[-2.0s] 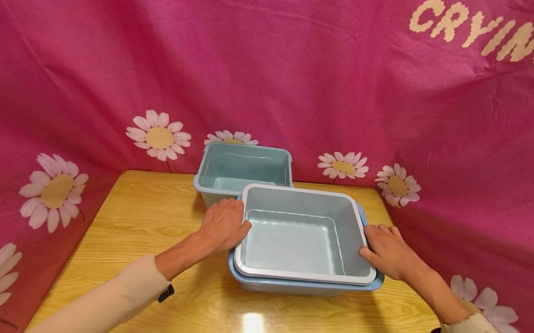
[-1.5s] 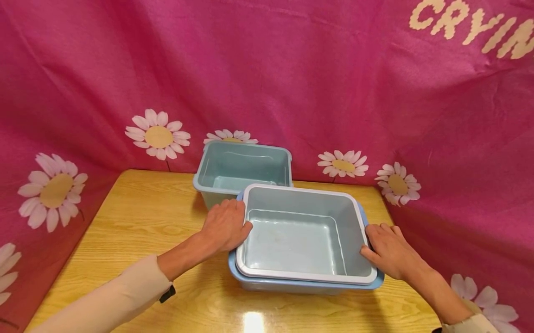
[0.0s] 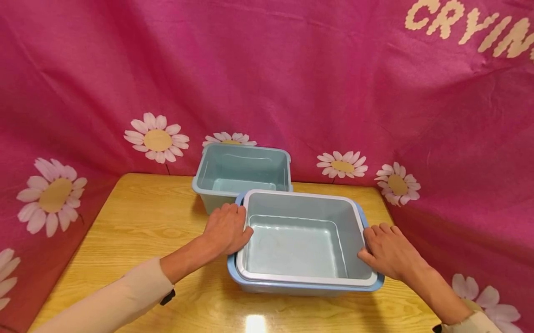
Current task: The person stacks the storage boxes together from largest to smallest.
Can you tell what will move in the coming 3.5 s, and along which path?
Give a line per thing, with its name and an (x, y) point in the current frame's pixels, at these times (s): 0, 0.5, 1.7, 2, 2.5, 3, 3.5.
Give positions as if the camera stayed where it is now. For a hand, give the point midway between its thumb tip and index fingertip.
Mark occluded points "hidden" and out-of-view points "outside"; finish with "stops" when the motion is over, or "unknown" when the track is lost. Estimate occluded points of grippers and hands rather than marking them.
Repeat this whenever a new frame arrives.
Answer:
left hand: (248, 219) (249, 216) (220, 184) (215, 178) (209, 173) (208, 170) (202, 172)
right hand: (366, 244) (365, 244) (321, 193) (314, 186) (303, 182) (298, 182) (297, 183)

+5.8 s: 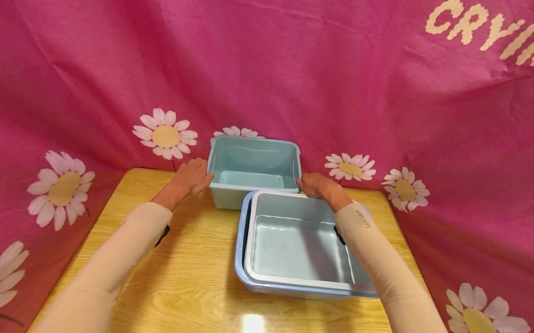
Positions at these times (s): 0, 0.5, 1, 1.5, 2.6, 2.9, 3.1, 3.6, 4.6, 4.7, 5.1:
small teal storage box: (255, 170) (255, 165) (257, 159) (261, 153) (272, 136) (277, 130) (279, 129) (287, 135) (309, 149) (313, 151) (322, 162)
left hand: (213, 172) (214, 166) (213, 162) (215, 155) (218, 138) (219, 133) (219, 131) (226, 135) (238, 151) (239, 154) (242, 167)
right hand: (301, 182) (306, 178) (308, 174) (314, 169) (331, 157) (338, 153) (341, 153) (353, 158) (388, 175) (393, 179) (405, 190)

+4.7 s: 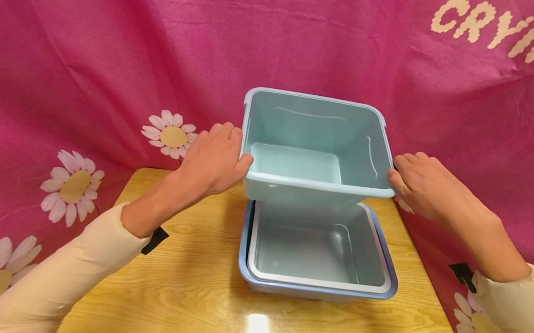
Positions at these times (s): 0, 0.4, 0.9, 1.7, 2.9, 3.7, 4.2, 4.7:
small teal storage box: (315, 150) (323, 160) (331, 175) (338, 200) (332, 221) (328, 226) (324, 230) (322, 233)
left hand: (243, 152) (246, 165) (251, 178) (256, 199) (261, 221) (262, 228) (261, 233) (261, 236)
right hand: (396, 178) (408, 189) (417, 203) (426, 231) (411, 251) (403, 254) (392, 255) (388, 257)

